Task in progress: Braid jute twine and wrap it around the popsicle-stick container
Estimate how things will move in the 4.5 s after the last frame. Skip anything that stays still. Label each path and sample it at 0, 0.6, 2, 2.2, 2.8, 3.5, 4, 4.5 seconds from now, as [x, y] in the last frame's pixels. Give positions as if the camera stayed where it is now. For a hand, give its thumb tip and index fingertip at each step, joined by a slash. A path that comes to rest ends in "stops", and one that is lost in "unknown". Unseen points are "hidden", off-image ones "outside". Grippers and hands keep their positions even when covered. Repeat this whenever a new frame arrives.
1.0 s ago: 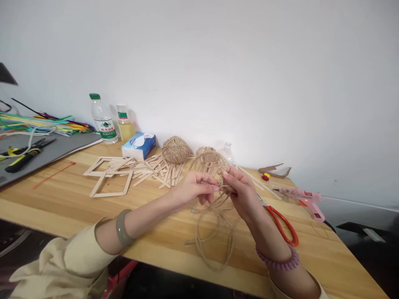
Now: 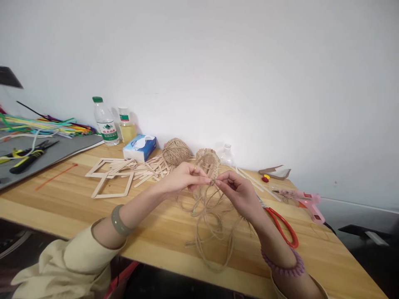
braided jute twine strands: [211, 187] [212, 180] [205, 185] [203, 186] [209, 184] [215, 184] [215, 185] [205, 184]
left hand: [213, 182]/[208, 186] [207, 178]/[215, 176] [209, 178]/[200, 185] [204, 166]/[201, 173] [213, 177]/[210, 183] [217, 184]/[216, 187] [219, 185]/[215, 191] [209, 169]/[205, 180]
right hand: [215, 181]/[215, 185] [215, 176]/[215, 172] [214, 181]/[214, 184] [212, 184]/[209, 184] [216, 177]/[213, 177] [219, 172]/[220, 183] [216, 173]/[211, 176] [212, 176]/[204, 172]

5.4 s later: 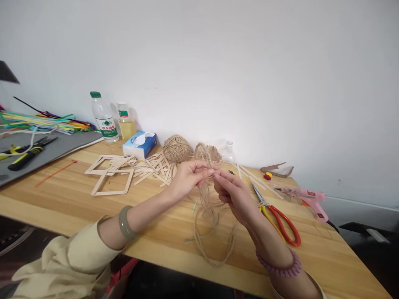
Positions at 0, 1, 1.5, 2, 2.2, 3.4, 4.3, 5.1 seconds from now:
braided jute twine strands: [208, 183] [215, 183] [216, 184] [215, 184] [214, 185] [220, 186] [219, 185] [213, 186]
left hand: [215, 170]/[216, 173] [215, 176]/[212, 180] [217, 178]/[215, 179] [219, 182]/[211, 177] [219, 183]/[213, 181] [221, 184]/[220, 188] [223, 185]/[221, 189] [218, 178]/[215, 183]
right hand: [214, 174]/[214, 182] [219, 175]/[218, 185] [218, 172]/[217, 179] [217, 172]/[216, 182] [216, 173]/[215, 183] [224, 173]/[221, 178] [221, 173]/[218, 179] [218, 179]/[215, 181]

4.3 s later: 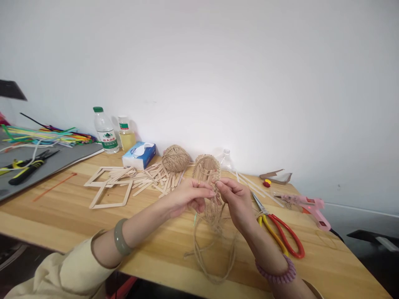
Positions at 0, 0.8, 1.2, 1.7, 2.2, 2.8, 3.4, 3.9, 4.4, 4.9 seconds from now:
braided jute twine strands: [215, 194] [209, 196] [209, 191] [210, 193] [207, 192] [205, 189] [207, 191] [206, 190] [205, 194] [210, 196]
left hand: [218, 194]/[217, 198] [214, 188]/[211, 192] [210, 182]/[206, 183] [209, 184]/[206, 188] [206, 181]/[203, 184] [206, 180]/[201, 184] [211, 184]/[211, 179] [209, 190]/[212, 190] [210, 195]/[208, 183] [211, 196]/[212, 200]
right hand: [216, 183]/[214, 188] [214, 188]/[211, 191] [219, 184]/[217, 185] [213, 189]/[211, 194] [209, 186]/[208, 195] [208, 186]/[204, 192] [208, 187]/[208, 196] [215, 186]/[210, 178] [209, 187]/[210, 197] [212, 186]/[214, 198]

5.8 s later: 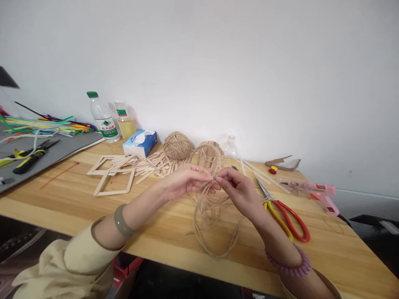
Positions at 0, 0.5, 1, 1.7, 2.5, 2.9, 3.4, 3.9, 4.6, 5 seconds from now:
braided jute twine strands: [213, 183] [214, 178] [215, 178] [227, 151] [220, 179] [214, 178] [207, 171] [198, 169] [224, 174] [224, 176]
left hand: [213, 180]/[215, 182] [213, 175]/[218, 176] [210, 174]/[217, 176] [130, 113]/[136, 125] [217, 180]/[217, 190] [213, 170]/[210, 181] [206, 158]/[200, 166] [194, 149]/[190, 157] [222, 177]/[218, 186] [219, 175]/[213, 183]
right hand: [215, 178]/[216, 184] [218, 172]/[219, 180] [219, 172]/[222, 186] [316, 151]/[317, 157] [223, 181]/[226, 193] [222, 176]/[224, 182] [217, 176]/[212, 167] [262, 161]/[265, 183] [227, 165]/[219, 173] [228, 168]/[224, 183]

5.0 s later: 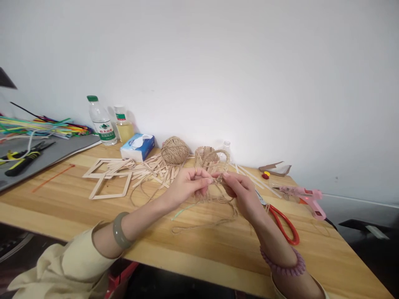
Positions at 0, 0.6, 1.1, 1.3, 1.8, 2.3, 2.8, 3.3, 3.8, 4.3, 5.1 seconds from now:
braided jute twine strands: [218, 180] [214, 178] [214, 176] [211, 174] [212, 180] [210, 183] [208, 183] [202, 177] [210, 179] [211, 180] [210, 175]
left hand: [213, 179]/[208, 186] [211, 177]/[204, 183] [207, 180]/[214, 180] [204, 182]/[212, 178] [180, 153]/[179, 155] [203, 180]/[206, 188] [207, 182]/[203, 190] [204, 170]/[203, 180] [210, 177]/[207, 185] [210, 177]/[206, 183] [205, 182]/[208, 176]
right hand: [222, 173]/[218, 187] [218, 178]/[215, 191] [217, 174]/[220, 189] [212, 176]/[217, 190] [213, 178]/[212, 189] [211, 182]/[209, 192] [209, 183]/[213, 192] [204, 193]/[199, 197] [213, 181]/[205, 179] [215, 177]/[215, 186] [212, 177]/[217, 190]

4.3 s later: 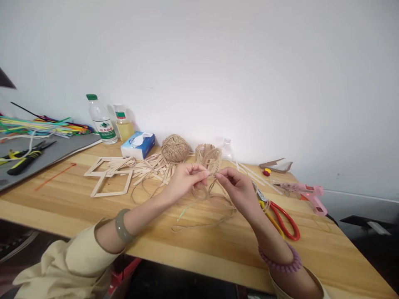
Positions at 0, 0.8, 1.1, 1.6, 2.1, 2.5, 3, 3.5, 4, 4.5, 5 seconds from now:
left hand: [210, 173]/[207, 180] [205, 179]/[209, 173] [202, 175]/[206, 169] [206, 173]/[212, 173] [207, 184]/[207, 193] [207, 177]/[205, 184] [204, 167]/[199, 174] [216, 183]/[215, 189] [216, 182]/[211, 191] [214, 178]/[212, 185] [212, 179]/[208, 180]
right hand: [215, 174]/[216, 182] [212, 173]/[218, 187] [216, 171]/[219, 182] [213, 178]/[217, 189] [214, 186]/[218, 195] [217, 177]/[216, 182] [200, 192]/[206, 197] [223, 167]/[227, 182] [222, 167]/[211, 174] [216, 177]/[214, 180] [215, 179]/[217, 185]

